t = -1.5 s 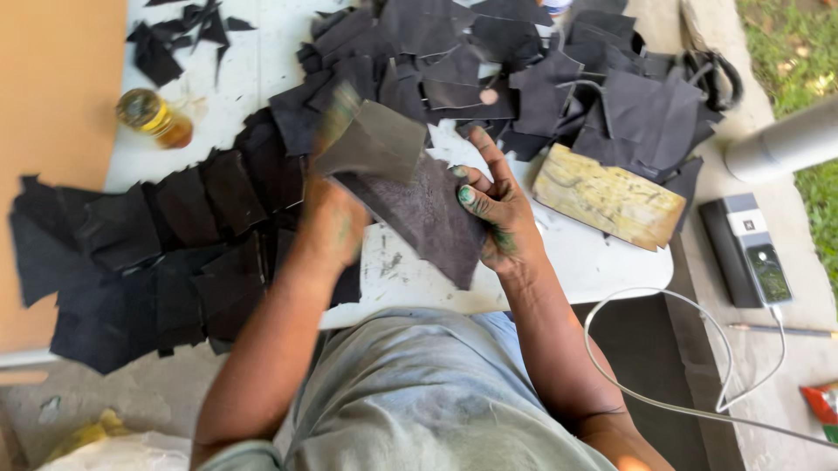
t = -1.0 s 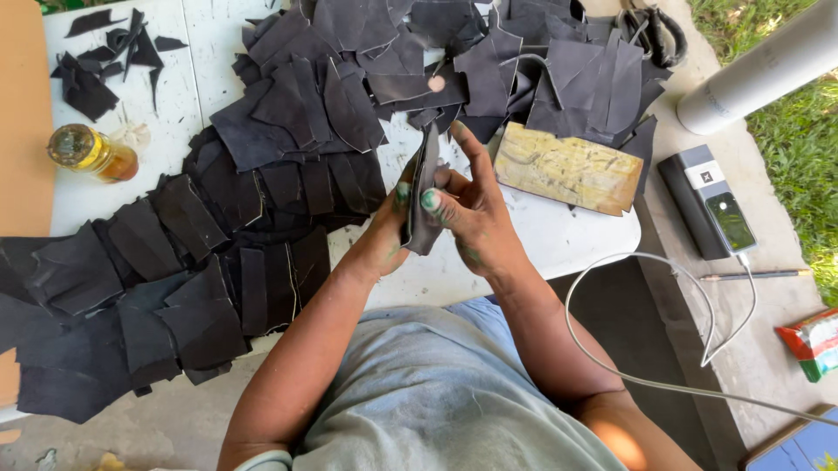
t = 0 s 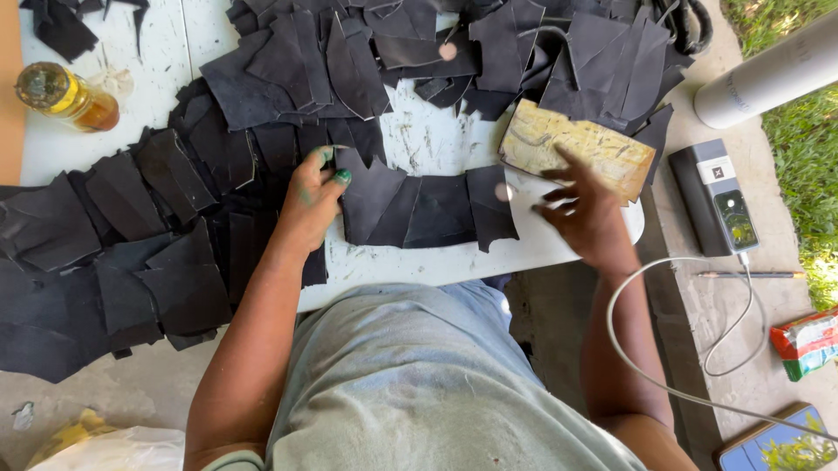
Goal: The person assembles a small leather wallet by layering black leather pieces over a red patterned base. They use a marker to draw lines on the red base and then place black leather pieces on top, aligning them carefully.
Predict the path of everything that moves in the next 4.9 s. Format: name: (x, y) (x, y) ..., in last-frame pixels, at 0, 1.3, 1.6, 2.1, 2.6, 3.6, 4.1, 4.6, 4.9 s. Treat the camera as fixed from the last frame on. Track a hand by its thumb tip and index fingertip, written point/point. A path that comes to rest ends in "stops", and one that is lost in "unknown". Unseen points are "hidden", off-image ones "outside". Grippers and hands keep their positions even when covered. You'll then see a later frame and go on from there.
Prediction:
black leather patchwork strip: (429, 207) (451, 209) (454, 216) (454, 216) (454, 216) (462, 169) (476, 213) (431, 246) (431, 246)
red patterned template with yellow back: (576, 149) (576, 142) (559, 143) (575, 163) (538, 142) (684, 120) (628, 117) (473, 205) (474, 206)
left hand: (346, 173)/(350, 150) (372, 192)/(355, 195) (485, 148)/(505, 132) (574, 91)/(545, 100) (417, 122)/(430, 109) (417, 97)/(415, 86) (394, 205)/(389, 173) (409, 206)/(396, 163) (403, 237)/(407, 204)
right hand: (534, 211)/(558, 145) (595, 202)/(632, 112) (575, 201)/(601, 124) (597, 222)/(636, 147) (562, 213)/(601, 134) (647, 200)/(746, 124) (601, 201)/(681, 124) (510, 262)/(523, 181) (536, 238)/(560, 166)

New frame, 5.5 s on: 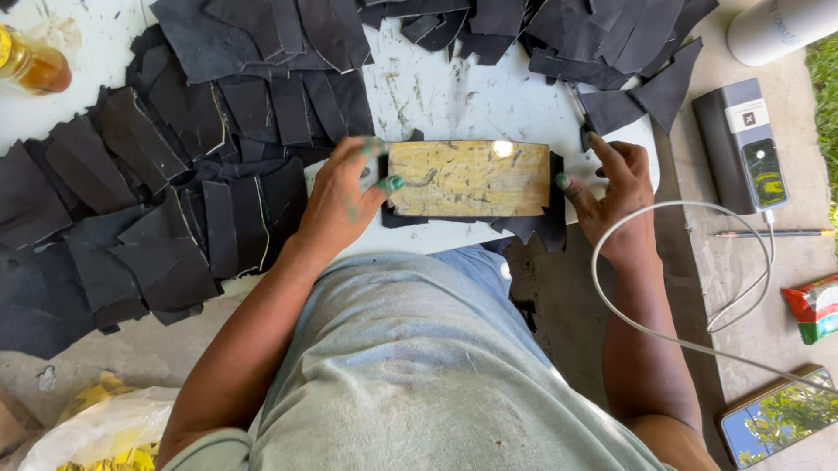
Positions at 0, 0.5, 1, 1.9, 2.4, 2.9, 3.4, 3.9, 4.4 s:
black leather patchwork strip: (504, 225) (499, 238) (485, 202) (488, 184) (490, 182) (484, 180) (494, 171) (490, 176) (492, 180)
red patterned template with yellow back: (469, 178) (469, 189) (468, 148) (461, 128) (459, 125) stops
left hand: (401, 190)/(384, 150) (402, 189)/(386, 150) (389, 152)/(387, 123) (386, 116)/(389, 96) (385, 113)/(383, 96) (382, 109)/(380, 94) (372, 115)/(364, 88) (370, 108)/(365, 83) (372, 117)/(366, 87)
right hand: (559, 180)/(592, 134) (548, 192)/(575, 148) (558, 153)/(584, 120) (536, 138)/(535, 108) (538, 134)/(532, 110) (523, 143)/(523, 102) (524, 142)/(523, 112) (528, 135)/(528, 108) (529, 142)/(528, 109)

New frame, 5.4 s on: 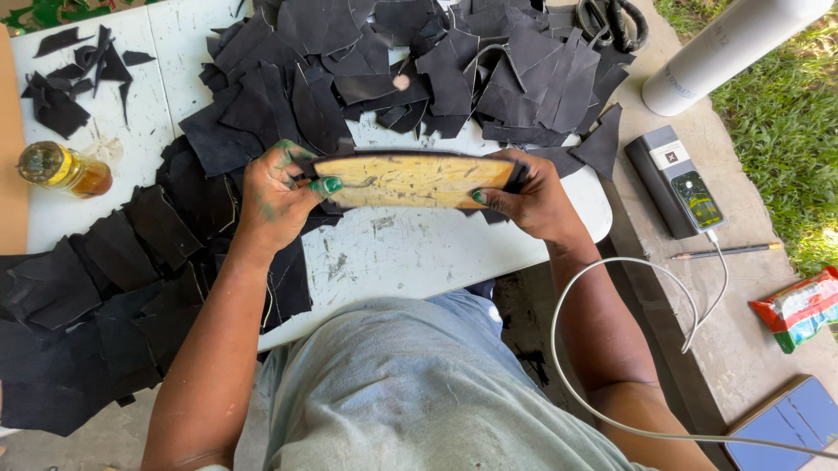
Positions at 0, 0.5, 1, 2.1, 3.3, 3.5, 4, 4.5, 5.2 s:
black leather patchwork strip: (426, 153) (457, 223) (452, 225) (419, 146) (459, 237) (460, 238) (471, 231) (463, 236) (348, 205)
red patterned template with yellow back: (412, 182) (402, 184) (413, 184) (398, 190) (425, 193) (424, 194) (432, 192) (407, 201) (421, 203)
left hand: (337, 179)/(324, 163) (342, 178)/(337, 154) (337, 175)/(337, 158) (336, 180)/(326, 161) (351, 189)/(352, 173) (352, 189)/(351, 175) (358, 193)/(351, 176) (353, 188)/(351, 173) (355, 185)/(356, 172)
right hand: (477, 192)/(477, 168) (484, 176)/(479, 164) (483, 180)/(479, 164) (483, 187)/(482, 172) (482, 195)/(480, 182) (485, 196)/(482, 183) (490, 199)/(484, 183) (486, 195)/(480, 171) (457, 203)/(471, 173)

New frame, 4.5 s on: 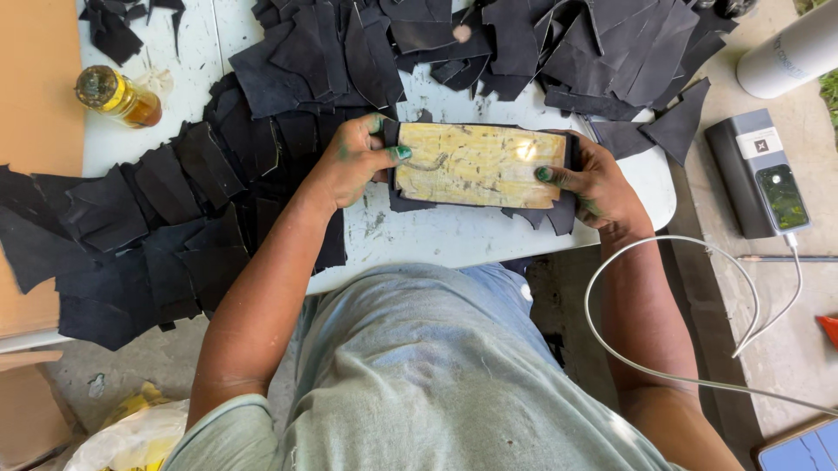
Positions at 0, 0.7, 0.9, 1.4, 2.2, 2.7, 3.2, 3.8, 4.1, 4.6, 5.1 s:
black leather patchwork strip: (513, 212) (398, 167) (457, 165) (445, 161) (442, 170) (445, 166) (429, 76) (467, 69) (482, 82) (487, 87) (478, 86)
red patterned template with yellow back: (479, 165) (487, 171) (557, 125) (571, 151) stops
left hand: (406, 149)/(406, 134) (408, 147)/(410, 133) (395, 140)/(401, 130) (405, 164)/(401, 128) (411, 140)/(410, 108) (422, 122)/(423, 102) (385, 54)/(380, 41) (443, 112)/(413, 36) (437, 134)/(430, 73) (439, 118)/(384, 34) (447, 110)/(399, 46)
right hand: (544, 171)/(541, 145) (511, 176)/(532, 146) (599, 132)/(616, 116) (466, 176)/(464, 83) (435, 147)/(430, 106) (454, 125)/(451, 114) (445, 207)/(442, 160) (467, 132)/(467, 105) (478, 127)/(479, 105) (475, 121)/(488, 95) (468, 123)/(481, 98)

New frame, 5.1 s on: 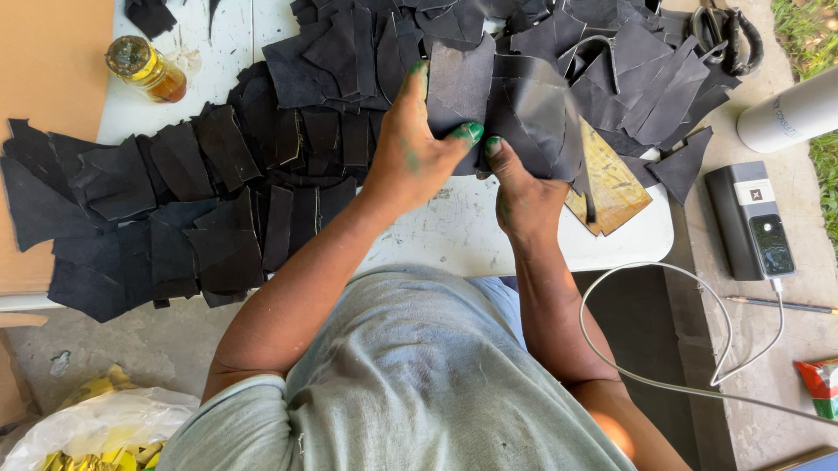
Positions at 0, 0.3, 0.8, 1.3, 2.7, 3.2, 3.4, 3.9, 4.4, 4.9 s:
black leather patchwork strip: (508, 107) (481, 100) (489, 106) (481, 106) (509, 172) (523, 161) (535, 162) (522, 164) (526, 166) (536, 169)
left hand: (474, 126)/(438, 60) (460, 164)/(453, 119) (449, 161)/(446, 109) (443, 157)/(434, 109) (430, 203)/(421, 179) (441, 190)/(438, 180) (443, 179)/(446, 173) (444, 188)/(465, 161) (441, 191)/(456, 172) (444, 188)/(463, 148)
right hand: (495, 140)/(508, 119) (488, 152)/(484, 145) (479, 162)/(487, 141) (470, 159)/(474, 149) (513, 240)/(515, 218) (464, 193)/(470, 161) (471, 172)/(477, 149) (464, 211)/(467, 175) (472, 200)/(481, 165) (471, 176)/(487, 144)

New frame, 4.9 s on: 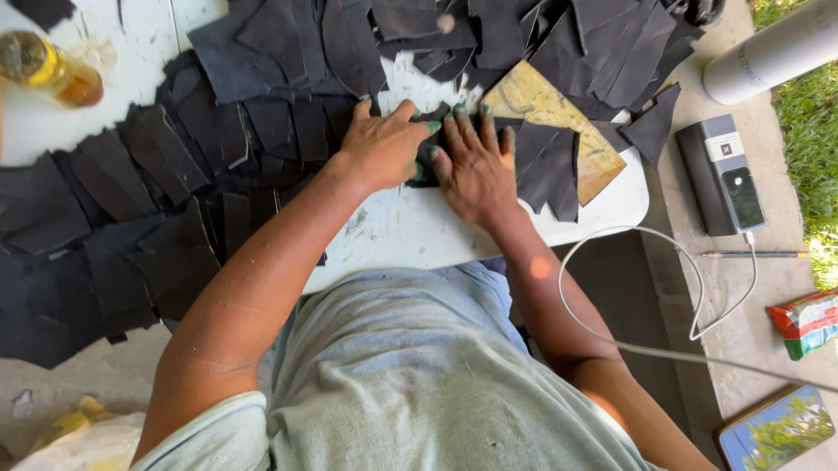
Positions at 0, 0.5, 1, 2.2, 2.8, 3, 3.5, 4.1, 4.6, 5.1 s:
black leather patchwork strip: (504, 147) (479, 168) (488, 172) (530, 159) (530, 159) (530, 159) (530, 159) (627, 130) (578, 94) (548, 84)
red patterned template with yellow back: (557, 120) (547, 119) (565, 18) (573, 39) (587, 83) (506, 91) (469, 165) (521, 188) (542, 151) (525, 132)
purple marker pen: hidden hidden (584, 131) (738, 47) (617, 96) (704, 94) (566, 129) (707, 148) (715, 139) (689, 141)
left hand: (411, 169)/(427, 122) (389, 194)/(410, 153) (388, 194)/(410, 151) (410, 136)/(401, 117) (534, 91)/(545, 32) (426, 87)/(417, 49) (406, 152)/(401, 125) (374, 127)/(431, 93) (438, 163)/(455, 111) (438, 127)/(436, 94)
right hand: (437, 155)/(451, 117) (593, 128)/(604, 112) (614, 39)/outside (662, 55)/(680, 44) (560, 135)/(542, 85) (613, 117)/(605, 89) (538, 163)/(572, 130) (618, 190)/(632, 141) (616, 166)/(637, 117) (609, 154)/(613, 119)

